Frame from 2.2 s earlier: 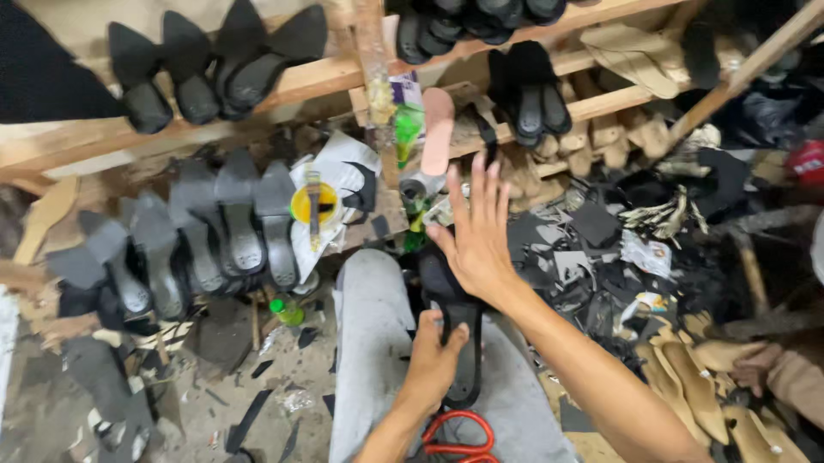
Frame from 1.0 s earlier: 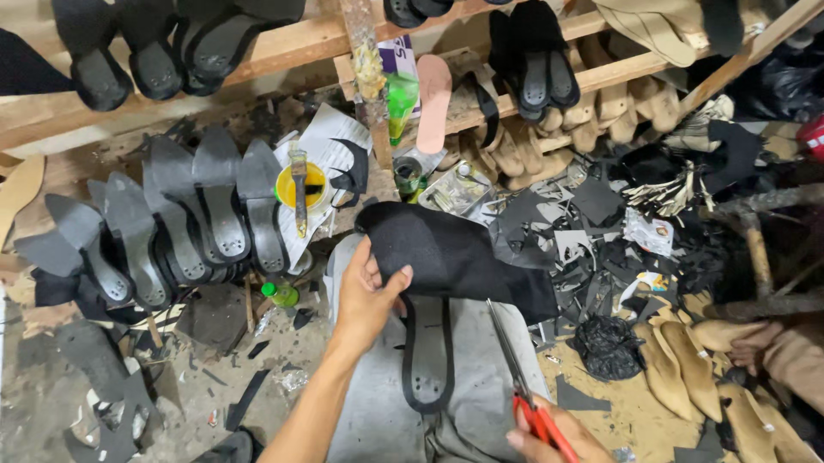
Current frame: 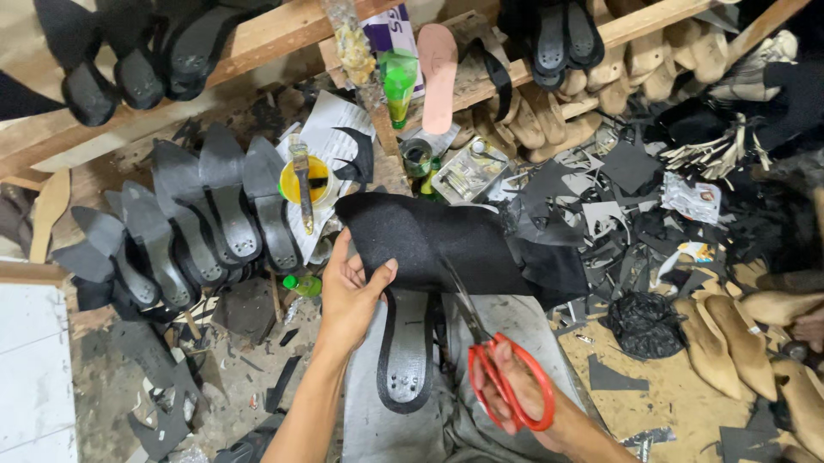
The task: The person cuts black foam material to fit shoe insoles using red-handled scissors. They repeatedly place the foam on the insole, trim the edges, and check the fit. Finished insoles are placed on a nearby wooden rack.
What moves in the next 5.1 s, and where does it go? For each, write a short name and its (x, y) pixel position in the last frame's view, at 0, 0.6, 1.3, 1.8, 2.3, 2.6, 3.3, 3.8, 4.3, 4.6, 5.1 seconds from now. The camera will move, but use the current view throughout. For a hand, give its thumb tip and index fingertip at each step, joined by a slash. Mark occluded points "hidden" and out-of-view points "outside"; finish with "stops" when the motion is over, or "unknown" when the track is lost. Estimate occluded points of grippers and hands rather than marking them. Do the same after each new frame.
red-handled scissors: (489, 350) (483, 309) (459, 274) (467, 268) (477, 277) (458, 358) (458, 346) (460, 334) (460, 328) (443, 332) (452, 334)
black insole with foam-covered toe: (403, 309) (393, 305) (390, 320) (375, 354) (328, 284) (266, 282) (298, 262) (330, 264) (342, 266) (272, 302) (315, 340)
black foam sheet: (457, 248) (459, 251) (464, 255) (472, 260) stops
left hand: (393, 265)/(359, 223) (391, 267)/(363, 221) (390, 280)/(367, 230) (389, 320)/(393, 269) (390, 297)/(395, 284) (350, 285)/(342, 261) (351, 297)/(355, 278) (374, 310)/(368, 297) (385, 312)/(381, 295) (347, 300)/(350, 286) (340, 290)/(336, 269)
right hand: (509, 335)/(477, 384) (501, 294)/(478, 347) (480, 257)/(469, 320) (461, 278)/(463, 302) (446, 298)/(440, 302) (475, 366)/(443, 381) (462, 354)/(464, 373) (458, 340)/(457, 352) (474, 337)/(457, 350) (473, 351)/(427, 351) (453, 336)/(448, 369)

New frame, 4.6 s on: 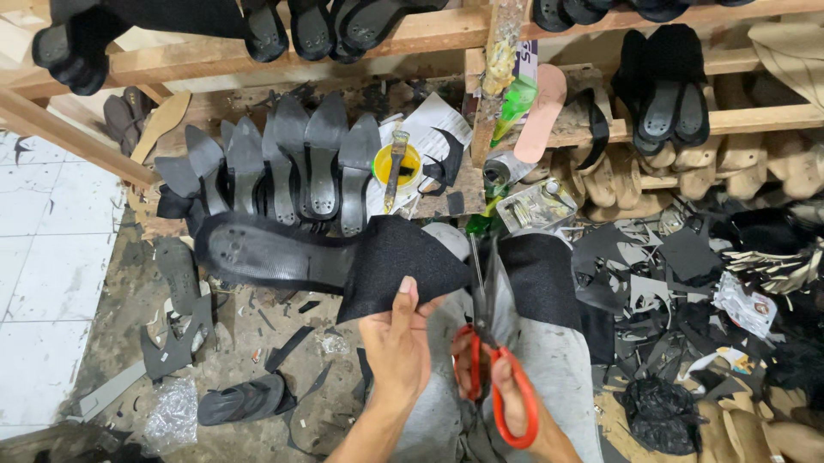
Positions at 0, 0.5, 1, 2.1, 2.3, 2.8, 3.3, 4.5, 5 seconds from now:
red-handled scissors: (485, 342) (484, 350) (461, 456) (502, 454) stops
black insole with foam-covered toe: (341, 261) (361, 310) (433, 305) (512, 300) (509, 305) (505, 310) (498, 301) (495, 312) (483, 319)
left hand: (407, 282)/(412, 271) (397, 272)/(399, 252) (421, 291)/(427, 271) (479, 296)/(474, 274) (461, 283)/(461, 279) (458, 266)/(468, 270) (468, 284)/(462, 280) (484, 299)/(476, 307) (477, 306)/(475, 283)
right hand: (511, 369)/(456, 358) (484, 352)/(466, 384) (494, 438)/(485, 422) (498, 330)/(498, 307) (504, 331)/(499, 307) (500, 327)/(482, 316) (494, 327)/(485, 306) (497, 325)/(517, 295) (515, 303)/(500, 312)

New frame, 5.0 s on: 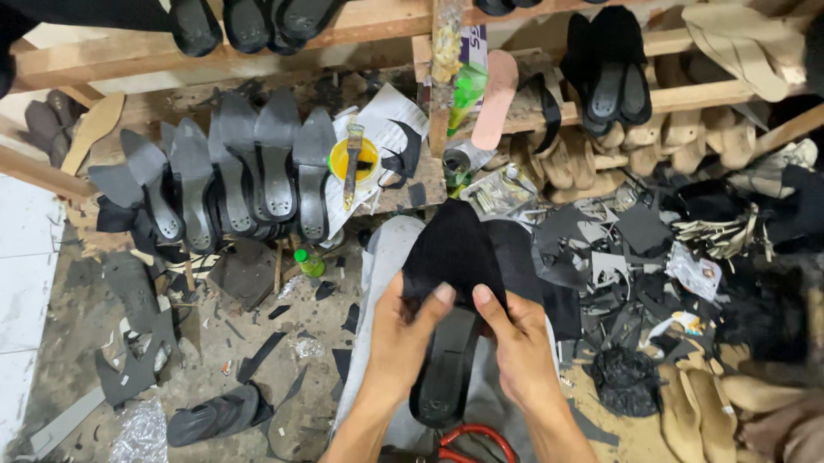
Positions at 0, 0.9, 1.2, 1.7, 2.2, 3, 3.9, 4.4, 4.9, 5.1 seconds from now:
black insole with foam-covered toe: (451, 309) (449, 311) (450, 314) (470, 334) (470, 337) (464, 309) (478, 327) (535, 257) (641, 67) (618, 68)
left hand: (443, 296)/(439, 274) (451, 294)/(448, 272) (454, 296)/(448, 273) (474, 319)/(465, 295) (471, 323)/(462, 295) (443, 283)/(441, 275) (424, 227)/(438, 247) (403, 206)/(425, 208) (424, 244)/(434, 236) (435, 337)/(439, 319)
right hand: (480, 290)/(467, 300) (494, 292)/(488, 290) (503, 285)/(496, 283) (480, 283)/(482, 267) (480, 290)/(482, 279) (472, 309)/(472, 285) (487, 325)/(483, 298) (564, 315)/(561, 294) (667, 102)/(666, 100) (607, 152)/(610, 135)

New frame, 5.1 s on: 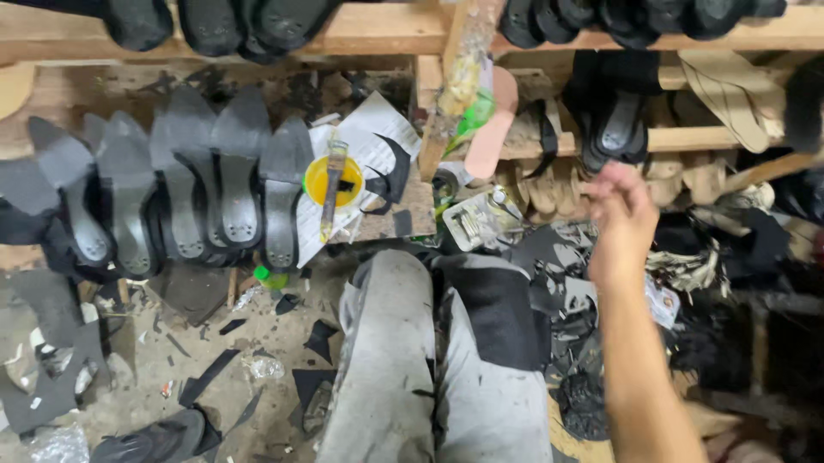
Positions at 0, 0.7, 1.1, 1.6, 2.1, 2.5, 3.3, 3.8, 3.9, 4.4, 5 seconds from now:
black foam sheet: (496, 313) (491, 316) (491, 322) (528, 349) (495, 330) (494, 311) (495, 305) stops
black pointed insole: (296, 18) (296, 18) (296, 18) (296, 18) (296, 18) (296, 18) outside outside stops
left hand: (430, 420)/(434, 397) outside (452, 344)/(441, 302) (516, 328)/(520, 273) (433, 301)/(422, 247) (248, 60)/(230, 26) (377, 14)/outside (201, 184)/(193, 154) (201, 191)/(192, 164) (280, 190)/(270, 157) (154, 132)/(117, 92)
right hand: (603, 191)/(608, 174) (508, 284)/(504, 276) (519, 275)/(516, 264) (538, 364)/(474, 361) (555, 314)/(538, 285) (538, 311)/(523, 298) (541, 304)/(528, 292) (539, 305)/(533, 285) (536, 304)/(529, 284) (537, 301)/(530, 284) (540, 295)/(533, 273)

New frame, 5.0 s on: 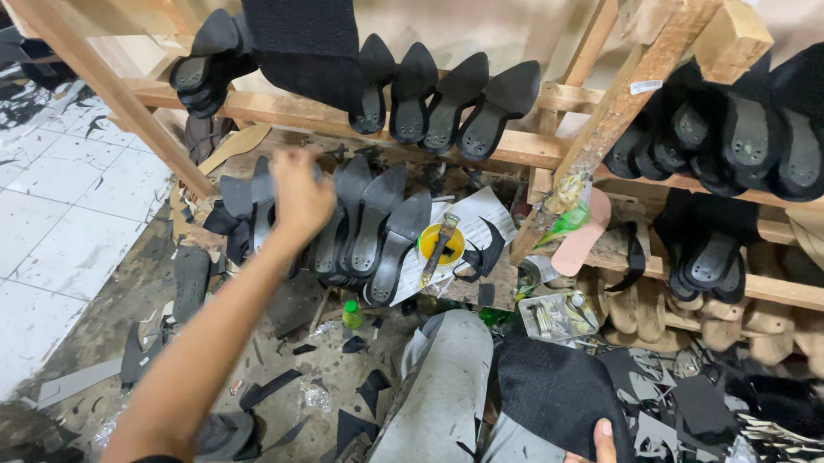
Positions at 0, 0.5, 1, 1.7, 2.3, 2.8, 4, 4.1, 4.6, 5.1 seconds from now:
black foam sheet: (560, 395) (565, 395) (568, 395) (561, 394) (557, 394) (556, 389) (537, 388) (537, 388) (537, 388) (530, 378)
gray pointed insole with black rim: (340, 216) (340, 216) (340, 216) (339, 209) (333, 195) (308, 195) (368, 304) (326, 327) (338, 368) (401, 370)
gray pointed insole with black rim: hidden hidden hidden hidden (351, 195) (321, 214) (406, 302) (435, 312) (368, 213) (361, 210)
left hand: (326, 180)/(317, 151) (226, 73)/(191, 57) (211, 67)/(189, 55) (358, 217)/(331, 200) (358, 210)/(338, 192) (322, 188)/(315, 194) (391, 348)/(389, 305) (353, 344)/(361, 302) (337, 374)/(342, 350) (393, 377)/(390, 355)
right hand: (605, 411)/(601, 388) (605, 411)/(605, 392) (605, 408)/(604, 394) (610, 417)/(606, 402) (588, 419)/(583, 411) (604, 418)/(592, 399) (398, 365)/(443, 283) (422, 360)/(450, 284) (367, 226)/(378, 218) (516, 405)/(551, 353)

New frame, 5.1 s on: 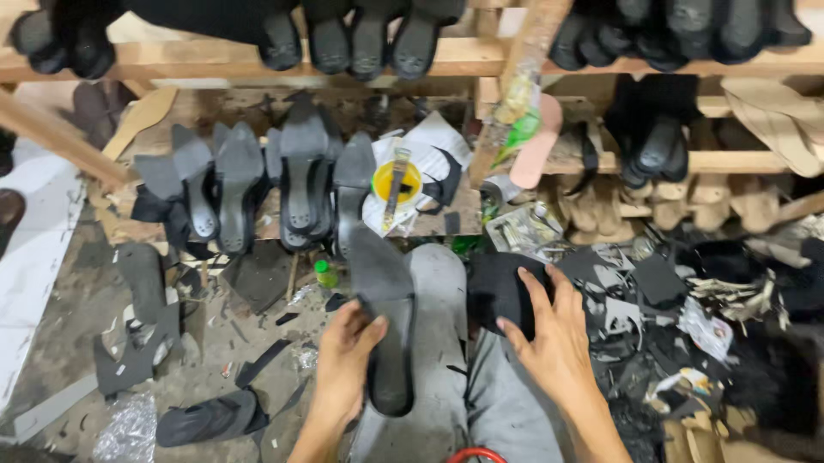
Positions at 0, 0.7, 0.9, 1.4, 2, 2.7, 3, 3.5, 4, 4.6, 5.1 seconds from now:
black foam sheet: (509, 293) (525, 299) (572, 290) (708, 276) (584, 293) (561, 272) (560, 280) (556, 278) (583, 247) (561, 281) (556, 281)
gray pointed insole with black rim: (386, 315) (475, 320) (485, 323) (530, 332) (548, 357) stops
left hand: (380, 323)/(372, 304) (456, 322)/(449, 293) (468, 329)/(459, 300) (507, 328)/(478, 278) (530, 319)/(530, 251) (499, 293)/(497, 242) (499, 300)/(494, 249) (499, 301)/(493, 251) (508, 271)/(503, 209) (499, 302)/(493, 245) (496, 306)/(488, 247)
right hand: (499, 320)/(524, 265) (547, 329)/(538, 350) (650, 321)/(618, 313) (763, 309)/(701, 269) (629, 314)/(606, 277) (590, 297)/(605, 274) (588, 301)/(602, 278) (586, 299)/(600, 277) (615, 276)/(633, 248) (589, 306)/(600, 283) (585, 302)/(595, 284)

